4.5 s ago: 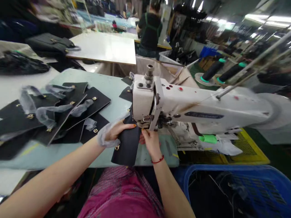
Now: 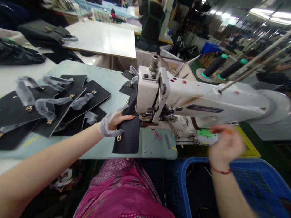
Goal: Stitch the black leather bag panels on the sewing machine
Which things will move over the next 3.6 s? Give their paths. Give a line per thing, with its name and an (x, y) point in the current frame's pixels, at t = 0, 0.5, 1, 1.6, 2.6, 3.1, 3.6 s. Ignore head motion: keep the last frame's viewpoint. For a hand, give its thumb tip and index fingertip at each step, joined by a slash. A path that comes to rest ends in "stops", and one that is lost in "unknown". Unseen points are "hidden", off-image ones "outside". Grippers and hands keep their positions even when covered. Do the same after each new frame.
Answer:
left hand: (129, 124)/(134, 115) (130, 129)/(134, 121) (133, 121)/(134, 120) (133, 118)/(134, 120) unknown
right hand: (197, 132)/(189, 129) (138, 128)/(138, 137) (138, 127)/(138, 137) (138, 125)/(139, 134) (142, 125)/(141, 131) (146, 122)/(147, 128) (146, 122)/(147, 128)

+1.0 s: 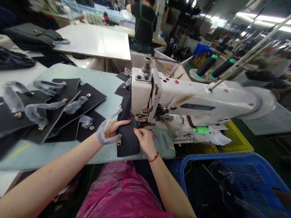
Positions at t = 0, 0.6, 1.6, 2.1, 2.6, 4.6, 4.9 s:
black leather bag panel with wrapped handle: (128, 127) (128, 124) (127, 123) (129, 128) (130, 128) (125, 121) (129, 124)
right hand: (135, 129)/(136, 139) (135, 127)/(136, 136) (139, 127)/(138, 132) (143, 123)/(144, 129) (143, 123)/(144, 129) (137, 135)/(133, 136) (137, 135)/(132, 135)

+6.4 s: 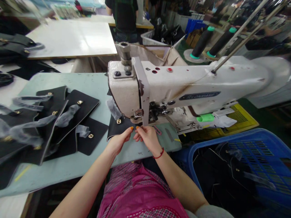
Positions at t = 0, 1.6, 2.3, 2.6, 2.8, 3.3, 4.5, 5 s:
black leather bag panel with wrapped handle: (121, 119) (112, 135) (112, 135) (114, 141) (113, 142) (113, 141) (107, 136) (108, 129)
right hand: (136, 126)/(134, 133) (141, 128)/(140, 132) (133, 126)/(136, 136) (135, 126)/(140, 135) (135, 124)/(140, 133) (143, 142)/(143, 151) (138, 132)/(139, 142) (136, 124)/(135, 134)

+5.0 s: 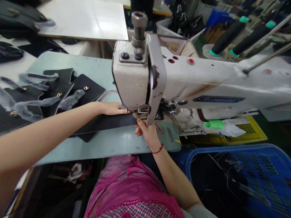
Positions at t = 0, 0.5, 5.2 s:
black leather bag panel with wrapped handle: (109, 120) (105, 116) (118, 148)
right hand: (138, 119)/(135, 128) (138, 115)/(132, 123) (134, 121)/(135, 131)

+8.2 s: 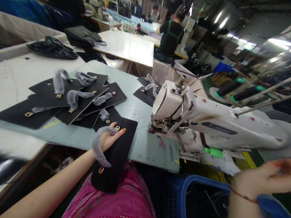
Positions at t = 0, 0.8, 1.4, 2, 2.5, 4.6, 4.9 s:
black leather bag panel with wrapped handle: (115, 153) (118, 157) (133, 125) (144, 102) stops
black leather bag panel with wrapped handle: (106, 119) (106, 119) (106, 117) (113, 135) (124, 145) (121, 139) (106, 152)
left hand: (124, 129)/(119, 123) (119, 121)/(125, 120) (99, 123)/(99, 119) (114, 133)/(114, 132) (114, 157)/(117, 153) unknown
right hand: (275, 160)/(286, 159) (138, 141)/(134, 138) unknown

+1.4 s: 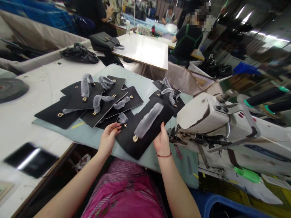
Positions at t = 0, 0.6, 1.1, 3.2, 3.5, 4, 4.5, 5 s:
black leather bag panel with wrapped handle: (157, 135) (167, 111) stops
black leather bag panel with wrapped handle: (125, 122) (130, 140) (142, 152) (143, 148) (132, 164) (145, 209) (152, 198) (137, 170)
left hand: (119, 128)/(119, 123) (132, 138)/(131, 137) (134, 166)/(135, 160) unknown

